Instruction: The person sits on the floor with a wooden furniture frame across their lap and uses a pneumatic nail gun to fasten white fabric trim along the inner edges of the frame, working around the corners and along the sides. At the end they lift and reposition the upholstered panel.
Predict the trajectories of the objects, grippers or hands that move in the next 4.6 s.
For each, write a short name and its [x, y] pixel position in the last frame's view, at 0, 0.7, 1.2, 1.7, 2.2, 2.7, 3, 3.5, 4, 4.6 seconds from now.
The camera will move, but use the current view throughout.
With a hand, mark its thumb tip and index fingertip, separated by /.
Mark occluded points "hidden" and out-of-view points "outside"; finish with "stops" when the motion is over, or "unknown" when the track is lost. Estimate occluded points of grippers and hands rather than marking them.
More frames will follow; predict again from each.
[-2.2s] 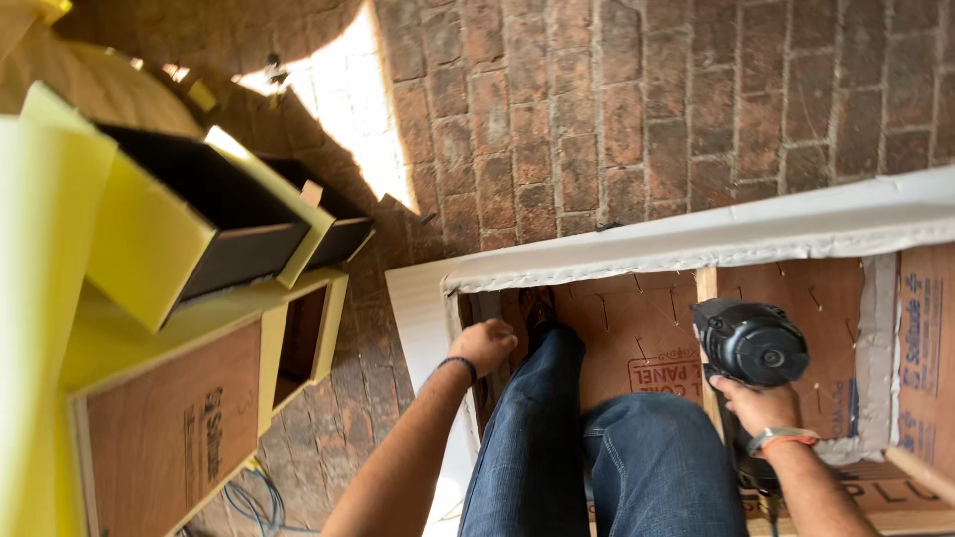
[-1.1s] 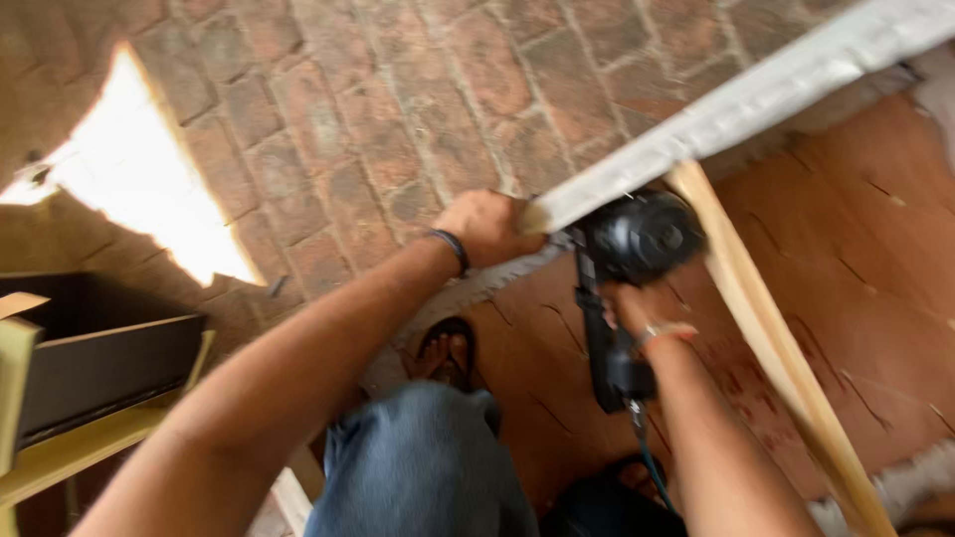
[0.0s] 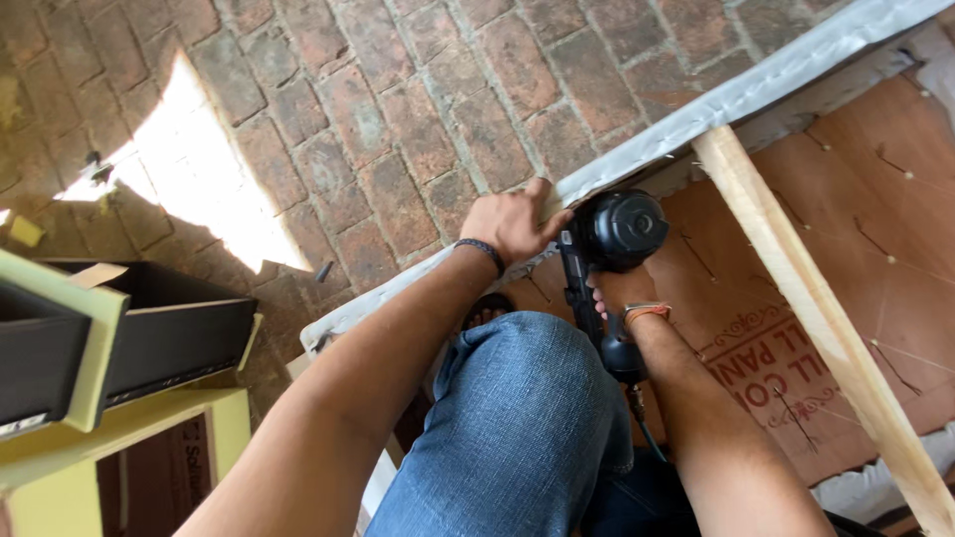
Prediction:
black pneumatic nail gun: [612, 254] [597, 255] [577, 262] [580, 262] [695, 220] [694, 217] [664, 253] [662, 236] [637, 252] [627, 252]
left hand: [571, 212]/[542, 187] [558, 189]/[545, 196] [557, 189]/[544, 200] [558, 192]/[545, 200] [557, 191]/[543, 212] stops
right hand: [593, 279]/[595, 284] [571, 289]/[575, 290] [552, 290]/[557, 297] [559, 295]/[565, 300] [680, 252]/[695, 230] [678, 256]/[685, 252] [636, 265]/[630, 273] [637, 255]/[631, 263] [612, 264]/[607, 273] [602, 267]/[600, 277]

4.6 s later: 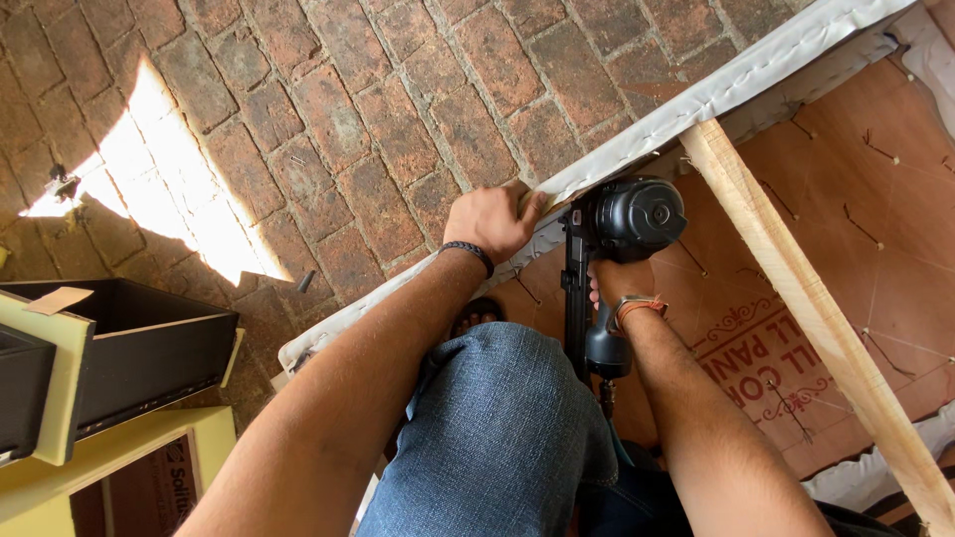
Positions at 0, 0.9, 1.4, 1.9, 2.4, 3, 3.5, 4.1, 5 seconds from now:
black pneumatic nail gun: [618, 246] [607, 246] [623, 264] outside outside outside outside outside outside
left hand: [546, 192]/[524, 207] [548, 212]/[523, 212] [525, 225]/[500, 211] [541, 437]/[548, 368] outside outside [819, 470]/[810, 464] outside outside
right hand: [593, 262]/[591, 273] [586, 266]/[586, 274] [594, 284]/[612, 281] outside unknown

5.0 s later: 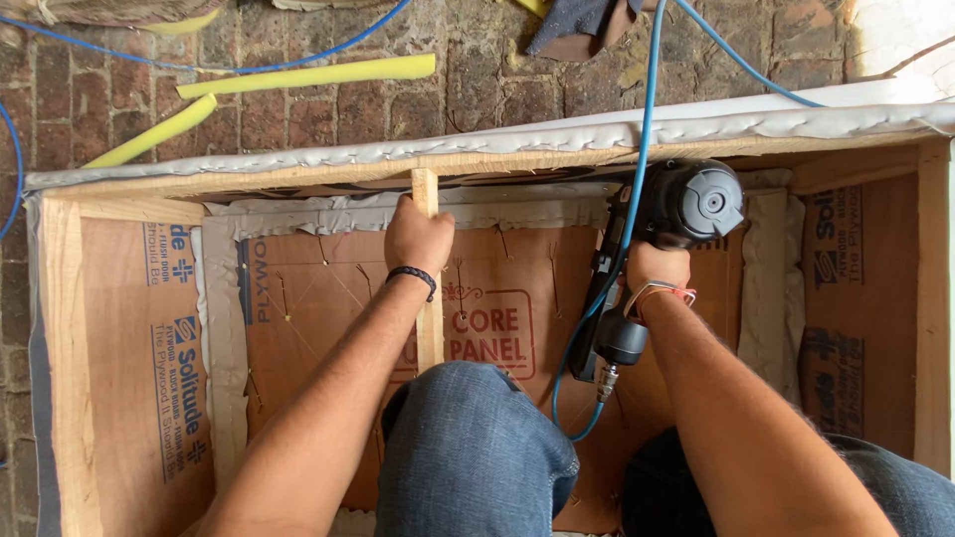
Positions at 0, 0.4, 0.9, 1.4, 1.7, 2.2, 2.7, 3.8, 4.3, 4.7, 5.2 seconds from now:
black pneumatic nail gun: [661, 231] [665, 230] [626, 230] [611, 232] [572, 229] [571, 230] [545, 228] [529, 227] [579, 235] [562, 228] [557, 224]
left hand: [443, 216]/[422, 211] [446, 207]/[423, 205] [449, 202]/[425, 200] [454, 196]/[429, 198] [458, 181]/[429, 183] [460, 178]/[437, 193] [453, 158]/[416, 176] [454, 154]/[409, 169] [450, 154]/[431, 174] [453, 157]/[411, 175] [456, 174]/[433, 196]
right hand: [637, 241]/[634, 248] [638, 243]/[632, 249] [601, 244]/[596, 247] [590, 246]/[581, 249] [552, 245]/[542, 252] [552, 244]/[542, 251] [514, 250]/[515, 255] [500, 239]/[500, 246] [550, 254]/[551, 260] [535, 252]/[534, 256] [533, 247]/[530, 252]

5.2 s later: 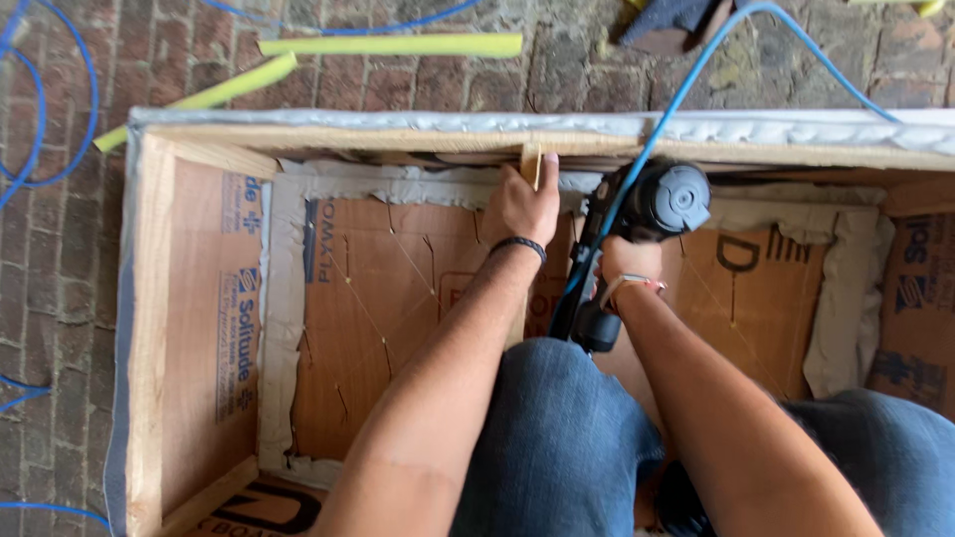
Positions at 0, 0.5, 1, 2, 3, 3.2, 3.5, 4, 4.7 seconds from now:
black pneumatic nail gun: [639, 221] [666, 237] [701, 247] [724, 242] [385, 238] [454, 250] [502, 226] [506, 224] [496, 227]
left hand: [554, 158]/[517, 179] [549, 155]/[523, 173] [548, 150]/[520, 171] [546, 127]/[525, 151] [198, 273]/[134, 256] [194, 296]/[143, 277] [200, 306]/[148, 290] [351, 101]/[339, 93] [433, 88]/[418, 117]
right hand: [610, 241]/[605, 246] [633, 255]/[633, 261] [661, 255]/[660, 261] [679, 257]/[680, 263] [365, 251]/[366, 259] [438, 247]/[436, 260] [478, 227]/[477, 238] [482, 223]/[476, 235] [467, 233]/[464, 242]

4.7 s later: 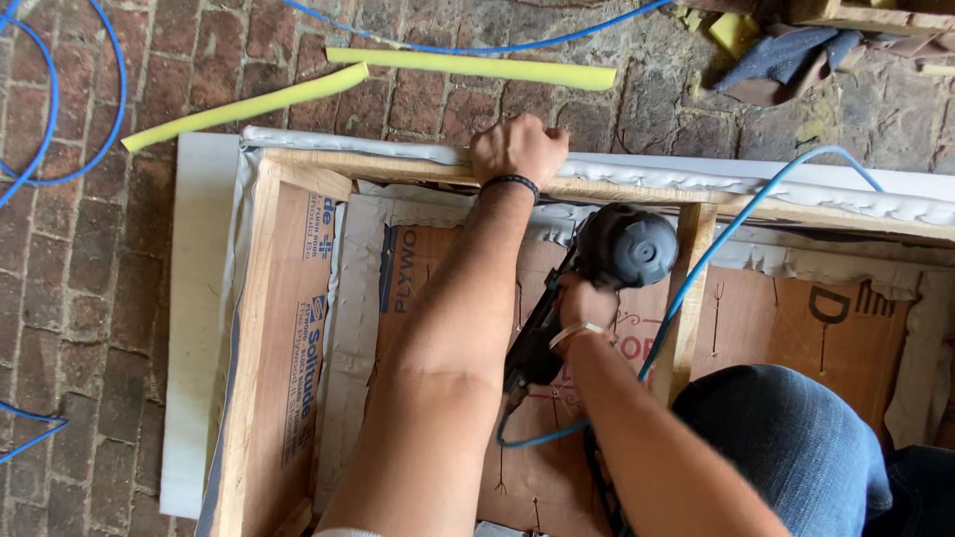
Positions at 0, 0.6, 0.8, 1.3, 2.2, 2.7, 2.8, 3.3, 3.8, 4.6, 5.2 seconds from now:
black pneumatic nail gun: [600, 268] outside outside [903, 465] outside outside outside outside [917, 504] [918, 468] [907, 438]
left hand: [559, 129]/[538, 156] [540, 137]/[526, 144] [540, 134]/[520, 146] outside [928, 282]/[918, 238] outside outside outside outside outside outside
right hand: [567, 273]/[565, 281] outside outside [908, 456]/[893, 456] outside [865, 512]/[852, 508] [875, 516]/[859, 511] [882, 506]/[873, 508] [886, 464]/[881, 465] [888, 430]/[882, 432] [889, 411]/[878, 407]

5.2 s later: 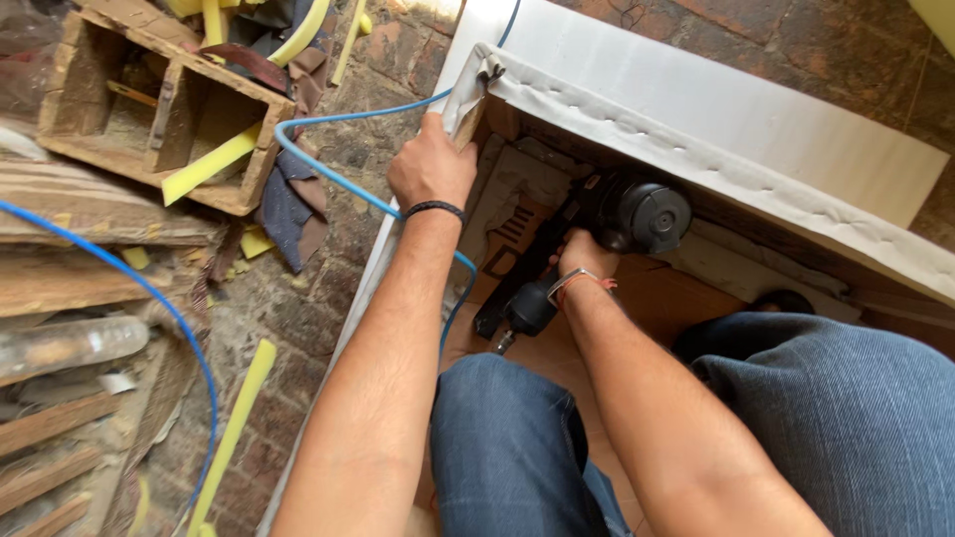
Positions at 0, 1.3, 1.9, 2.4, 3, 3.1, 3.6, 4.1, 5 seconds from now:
black pneumatic nail gun: [604, 227] [596, 208] [562, 195] [560, 188] [539, 177] [538, 176] [529, 178] [568, 129] [537, 167]
left hand: [473, 147]/[439, 134] [471, 137]/[446, 126] [476, 140]/[447, 127] [454, 182]/[419, 185] [451, 172]/[419, 172] stops
right hand: [574, 232]/[569, 238] [547, 210]/[547, 220] [528, 200]/[519, 209] [523, 198]/[520, 209] [533, 213]/[538, 217] [530, 211]/[537, 216] [519, 212]/[527, 219] [560, 174]/[567, 176] [523, 199]/[525, 206]

